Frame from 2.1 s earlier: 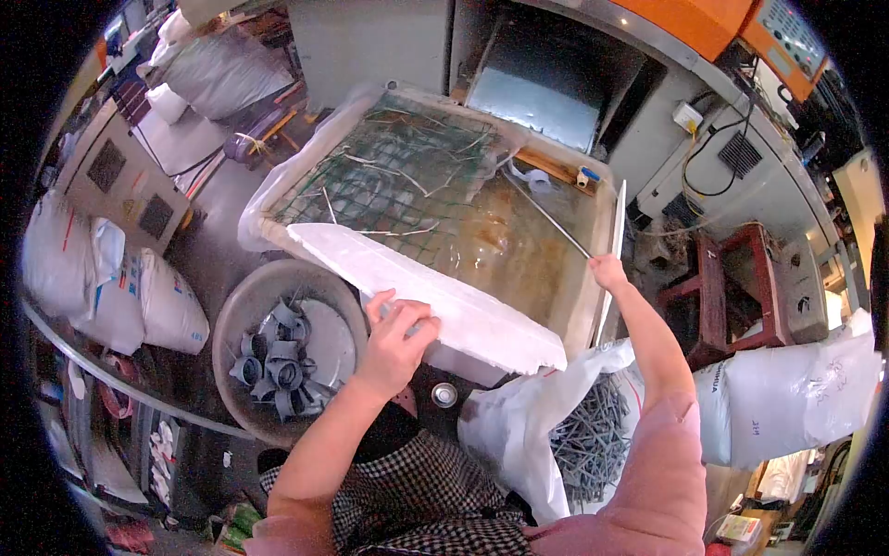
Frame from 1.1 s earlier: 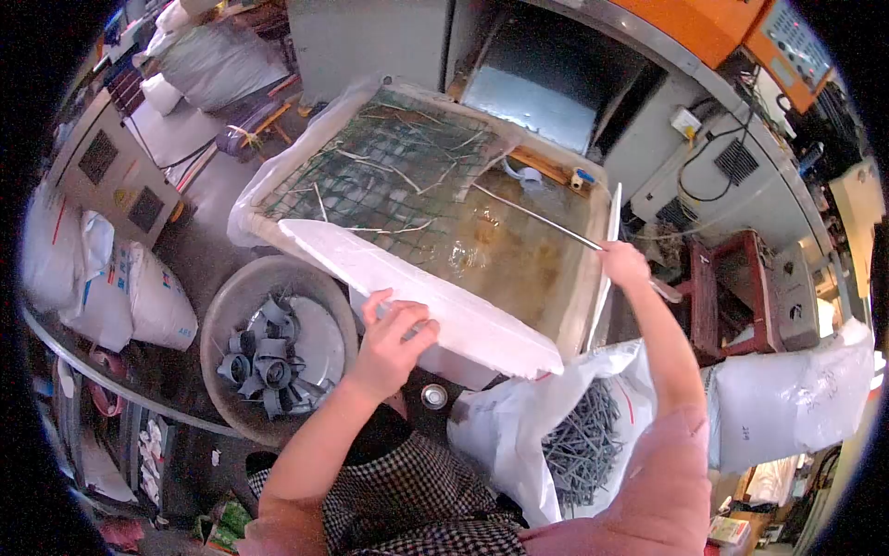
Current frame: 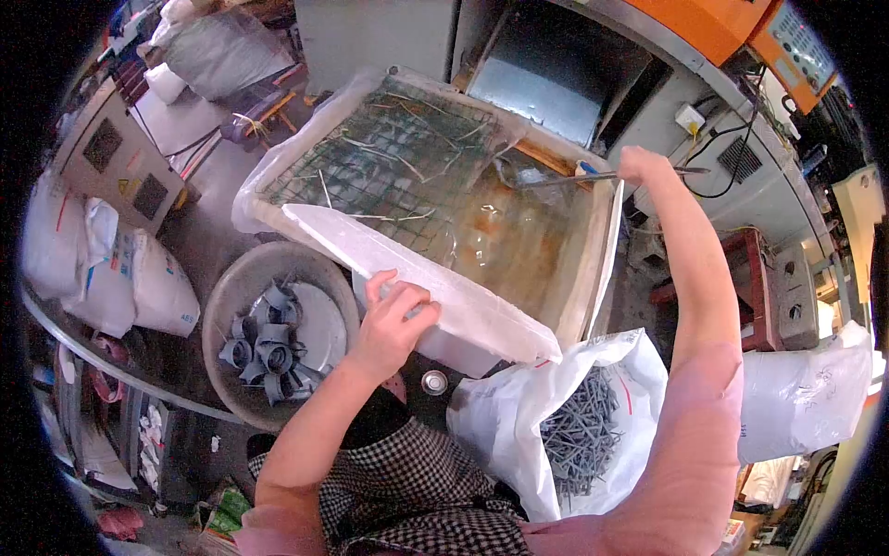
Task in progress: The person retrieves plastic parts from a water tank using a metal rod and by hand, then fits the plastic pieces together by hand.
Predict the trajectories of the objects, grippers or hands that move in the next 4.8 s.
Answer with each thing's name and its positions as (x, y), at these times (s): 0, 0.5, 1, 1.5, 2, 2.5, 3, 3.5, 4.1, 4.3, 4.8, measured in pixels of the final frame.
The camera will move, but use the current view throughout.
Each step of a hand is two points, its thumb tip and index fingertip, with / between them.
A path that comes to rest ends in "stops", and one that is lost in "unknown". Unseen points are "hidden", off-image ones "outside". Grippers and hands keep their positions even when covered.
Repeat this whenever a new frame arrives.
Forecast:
long metal rod: (597, 177) (588, 229) (610, 241) (620, 260) (616, 284) (601, 310) (545, 292) (548, 292) (544, 286) (553, 281) (528, 286)
white plastic board: (422, 284) (422, 287) (419, 298) (407, 309) (400, 314) (406, 317) (402, 314) (406, 321) (380, 321) stops
grey plastic part with curved handle: (528, 178) (502, 208) (491, 233) (478, 257) (466, 285) (448, 279) hidden hidden hidden hidden hidden
left hand: (430, 317)/(430, 313) (430, 322)/(433, 317) (427, 332)/(429, 328) (413, 346)/(417, 342) (408, 351)/(409, 349) (406, 357)/(410, 351) (414, 368)/(417, 361) (412, 378)/(421, 378) (393, 379)/(400, 382) (385, 378)/(390, 381) (386, 379)/(391, 380)
right hand: (627, 167)/(630, 166) (630, 226)/(642, 229) (675, 255)/(676, 250) (689, 267)/(700, 276) (680, 294)/(694, 302) (660, 315)/(657, 322) (601, 301)/(602, 304) (622, 308)/(618, 307) (616, 303)/(615, 304) (629, 303)/(626, 303) (592, 299)/(591, 303)

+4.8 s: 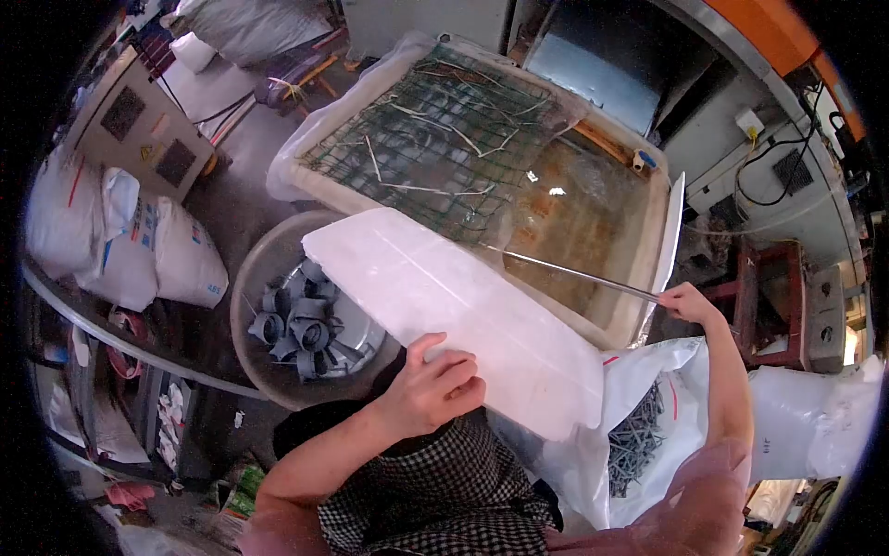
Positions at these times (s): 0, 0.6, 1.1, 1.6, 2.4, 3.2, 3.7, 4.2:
long metal rod: (594, 279) (589, 261) (563, 254) (530, 237) (513, 240) (588, 251) (564, 242) (590, 238)
white plastic board: (456, 318) (462, 316) (465, 306) (470, 305) (470, 306) (474, 322) (466, 305) (470, 315)
left hand: (462, 385)/(471, 388) (469, 385)/(476, 386) (473, 379)/(483, 380) (481, 373)/(488, 377) (481, 375)/(490, 372) (478, 383)/(483, 374) (475, 369)/(480, 363) (476, 377)/(481, 371)
right hand: (658, 301)/(655, 304) (652, 293)/(648, 295) (607, 268)/(604, 268) (547, 243)/(545, 242) (536, 250)/(532, 244) (641, 286)/(638, 281) (600, 268)/(599, 262) (642, 280)/(643, 277)

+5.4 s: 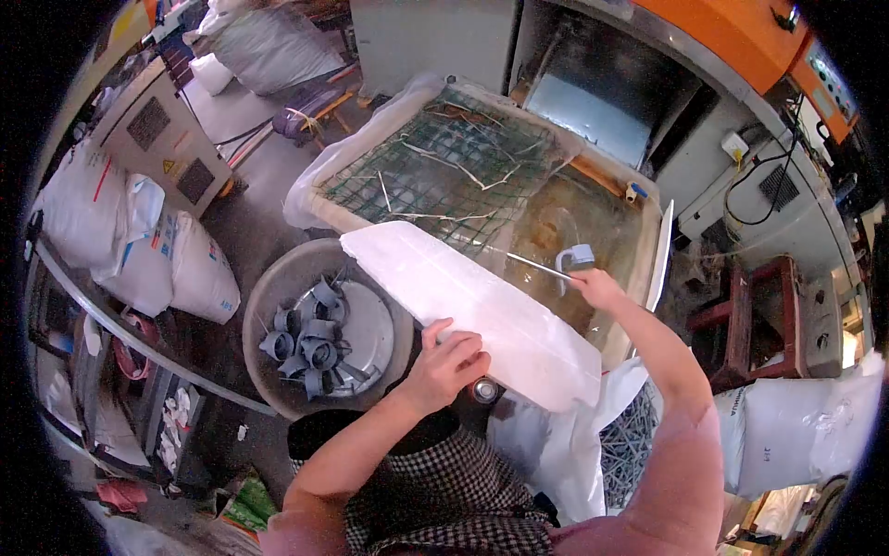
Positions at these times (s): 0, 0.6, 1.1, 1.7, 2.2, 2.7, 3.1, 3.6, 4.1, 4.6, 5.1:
long metal rod: (545, 268) (700, 332) (747, 365) (666, 336) (597, 292) (558, 251) (640, 276) (663, 284) (655, 287) (642, 278) (621, 269)
white plastic board: (472, 313) (498, 338) (497, 349) (496, 351) (485, 332) (474, 316) (490, 323) (503, 329) (494, 322) (494, 318) (492, 314)
grey plastic part with curved handle: (576, 259) (599, 287) (606, 296) (572, 278) (515, 241) hidden hidden hidden hidden hidden hidden
left hand: (476, 368)/(483, 360) (488, 365)/(496, 361) (487, 372)/(494, 370) (491, 382)/(500, 378) (480, 372)/(488, 365) (480, 372)/(485, 365) (487, 369)/(493, 362) (492, 369)/(499, 363) (482, 368)/(488, 361) (478, 367)/(483, 359) (485, 364)/(488, 355)
right hand: (574, 284)/(571, 278) (774, 359)/(770, 348) (796, 388)/(799, 387) (719, 368)/(719, 362) (645, 320)/(646, 315) (590, 274)/(589, 271) (678, 296)/(677, 291) (683, 316)/(687, 319) (656, 326)/(658, 329) (635, 302)/(637, 300) (617, 289)/(618, 291)

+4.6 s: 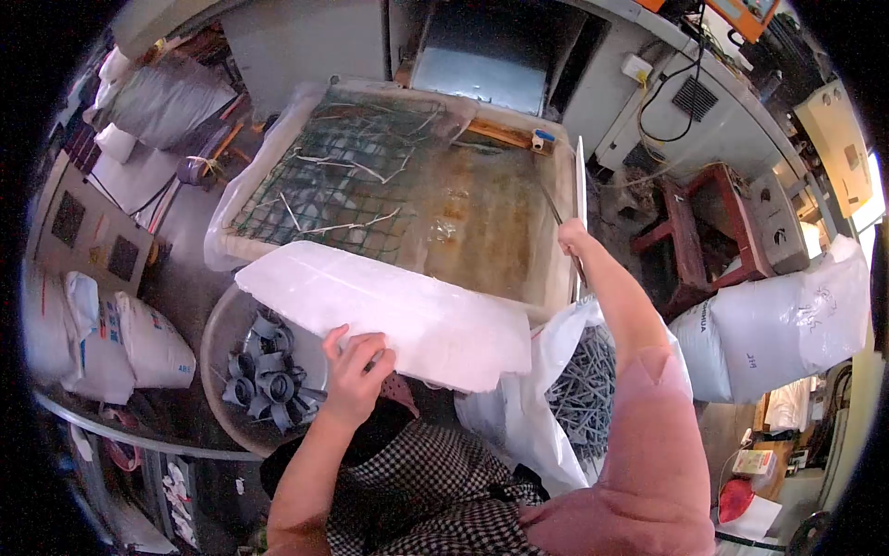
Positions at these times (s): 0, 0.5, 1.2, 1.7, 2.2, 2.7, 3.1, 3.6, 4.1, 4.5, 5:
long metal rod: (560, 222) (538, 219) (579, 227) (534, 210) (573, 231) (547, 220) (546, 217) (547, 230) hidden hidden hidden
white plastic board: (388, 313) (390, 316) (390, 313) (391, 316) (392, 313) (392, 309) (398, 305) (399, 297) (428, 248) (414, 242) (414, 242)
right hand: (559, 248)/(560, 246) (539, 240)/(540, 241) (588, 258)/(590, 256) (542, 233)/(545, 239) (593, 266)/(589, 260) (559, 249)/(558, 245) (553, 244)/(555, 243) (549, 248)/(552, 250) (566, 234)/(562, 225) (428, 80)/(421, 43) (272, 391)/(246, 368)

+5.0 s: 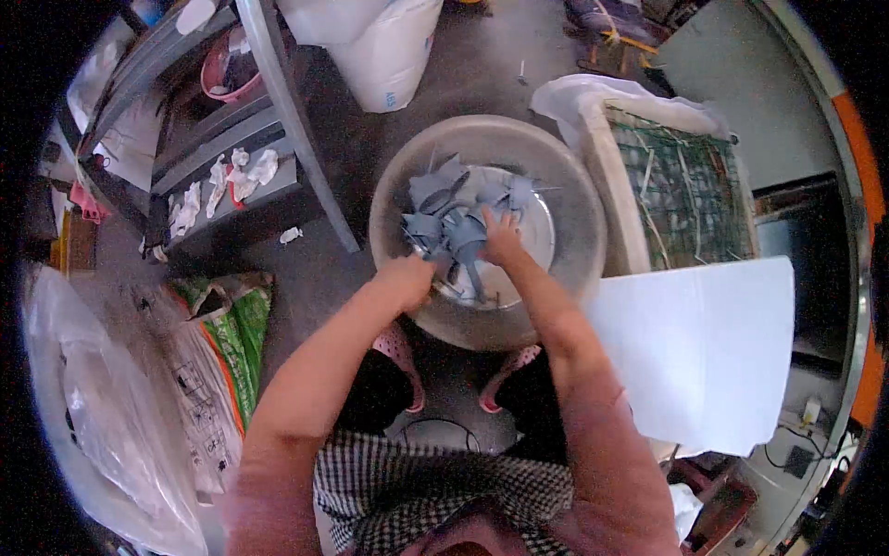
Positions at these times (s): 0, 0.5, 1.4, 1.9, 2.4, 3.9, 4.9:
bunch of grey plastic parts: (465, 227) (471, 223) (490, 202) (473, 183) (480, 189) (445, 188) (546, 201)
left hand: (421, 299)/(423, 276) (437, 227)/(416, 199) (497, 220)/(504, 214) (514, 222)/(511, 226) (526, 261)/(516, 239) (497, 218)/(485, 204) (564, 327)/(569, 290)
right hand: (477, 252)/(485, 206) (527, 226)/(511, 193) (537, 210)/(539, 192) (564, 217)/(576, 172) (521, 228)/(536, 202) (522, 189)/(515, 192) (565, 256)/(573, 230)

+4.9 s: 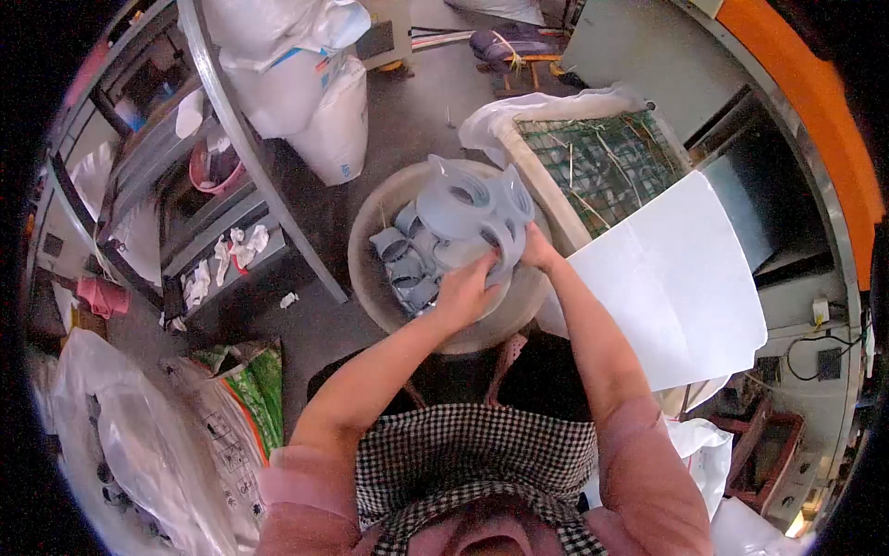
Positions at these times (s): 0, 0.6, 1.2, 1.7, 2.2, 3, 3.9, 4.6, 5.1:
bunch of grey plastic parts: (475, 211) (477, 222) (482, 225) (477, 222) (454, 218) (462, 213) hidden hidden hidden
grey plastic part with curved handle: hidden hidden hidden hidden hidden hidden (443, 234) (443, 234) (462, 239)
left hand: (499, 288)/(490, 258) (505, 295)/(492, 252) (503, 297)/(495, 254) (465, 297)/(471, 263) (440, 264)/(436, 242) (437, 276)/(445, 245) (79, 444)/(81, 448) (394, 284)/(391, 279) (421, 264)/(413, 274)
right hand: (500, 247)/(503, 226) (508, 261)/(515, 248) (506, 268)/(512, 248) (521, 249)/(516, 246) (506, 268)/(501, 251) (504, 256)/(503, 237) (503, 263)/(506, 255) (450, 281)/(448, 263) (445, 278)/(453, 272)

